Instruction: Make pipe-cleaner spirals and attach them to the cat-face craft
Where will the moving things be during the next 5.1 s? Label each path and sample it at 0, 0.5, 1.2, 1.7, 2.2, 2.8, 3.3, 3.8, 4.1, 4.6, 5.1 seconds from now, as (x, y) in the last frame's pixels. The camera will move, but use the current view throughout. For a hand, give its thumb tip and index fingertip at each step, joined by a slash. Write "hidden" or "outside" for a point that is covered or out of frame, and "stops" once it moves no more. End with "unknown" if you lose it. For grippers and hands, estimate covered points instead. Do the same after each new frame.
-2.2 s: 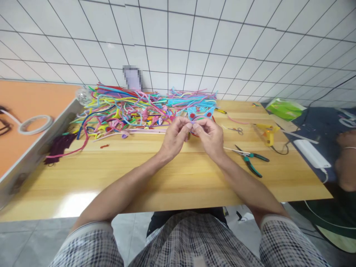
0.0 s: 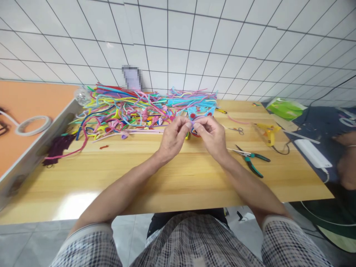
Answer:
right hand: (194, 123)/(193, 126) (194, 125)/(195, 129) (194, 126)/(194, 130) (191, 125)/(191, 130) (193, 124)/(192, 129) (195, 126)/(193, 131) (192, 126)/(188, 131) (195, 124)/(192, 123) (196, 124)/(193, 127) stops

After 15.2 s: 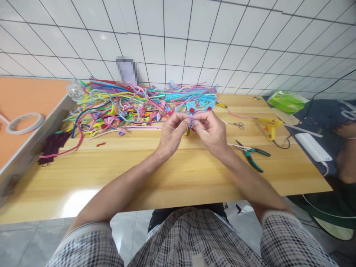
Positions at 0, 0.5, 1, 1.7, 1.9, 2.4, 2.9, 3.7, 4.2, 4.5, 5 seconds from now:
purple pipe-cleaner spiral: (192, 120) (193, 122) (192, 121) (192, 122) (191, 122) (192, 123) (190, 123) (191, 122) (193, 125) (195, 126) (200, 135)
left hand: (193, 119)/(189, 122) (194, 121)/(189, 124) (193, 118)/(189, 122) (195, 119)/(189, 123) (193, 118)/(188, 123) (197, 120)/(189, 123) (193, 119)/(187, 124) (194, 117)/(190, 123) (196, 124)/(188, 127) (202, 126)/(190, 129) (208, 139)/(198, 139)
right hand: (194, 121)/(192, 120) (194, 123)/(191, 120) (193, 122)/(190, 120) (191, 122)/(191, 120) (191, 123)/(190, 121) (193, 123)/(190, 121) (191, 124)/(188, 123) (192, 123)/(190, 123) (193, 123)/(190, 124) (194, 124)/(193, 123) (201, 135)/(200, 134)

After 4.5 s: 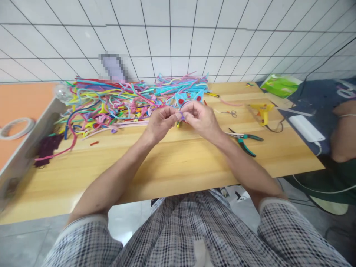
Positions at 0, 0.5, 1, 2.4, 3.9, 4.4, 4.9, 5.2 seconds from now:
purple pipe-cleaner spiral: (182, 116) (188, 125) (183, 136) (185, 141) stops
yellow hot glue gun: (263, 111) (263, 111) (263, 111) (263, 107) (209, 128) stops
left hand: (187, 115)/(178, 120) (194, 127)/(187, 129) (188, 138)/(182, 139) (188, 140)/(184, 143) (186, 140)/(184, 143) stops
right hand: (181, 114)/(181, 114) (189, 125)/(188, 124) (184, 136)/(183, 135) (260, 110)/(262, 109) (206, 137)/(207, 138) (204, 140)/(207, 141) stops

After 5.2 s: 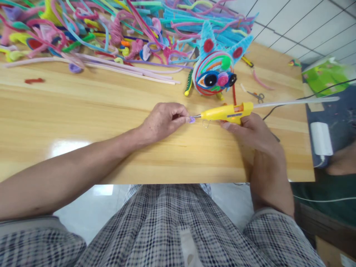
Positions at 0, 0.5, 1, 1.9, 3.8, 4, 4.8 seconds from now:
purple pipe-cleaner spiral: (192, 120) (192, 119) (192, 119) (192, 117) (190, 109) (189, 103) (191, 110)
yellow hot glue gun: (231, 112) (232, 111) (234, 110) (233, 111) (315, 105) stops
left hand: (192, 120)/(189, 123) (192, 119)/(189, 121) (195, 118)/(189, 122) (192, 118)/(189, 121) (194, 109)/(184, 111) (193, 103)/(182, 108) (194, 111)/(185, 115)
right hand: (221, 124)/(221, 126) (221, 124)/(220, 124) (222, 122)/(223, 124) (222, 123)/(222, 124) (290, 121)/(299, 127) (271, 114)/(272, 115) (192, 106)/(195, 113)

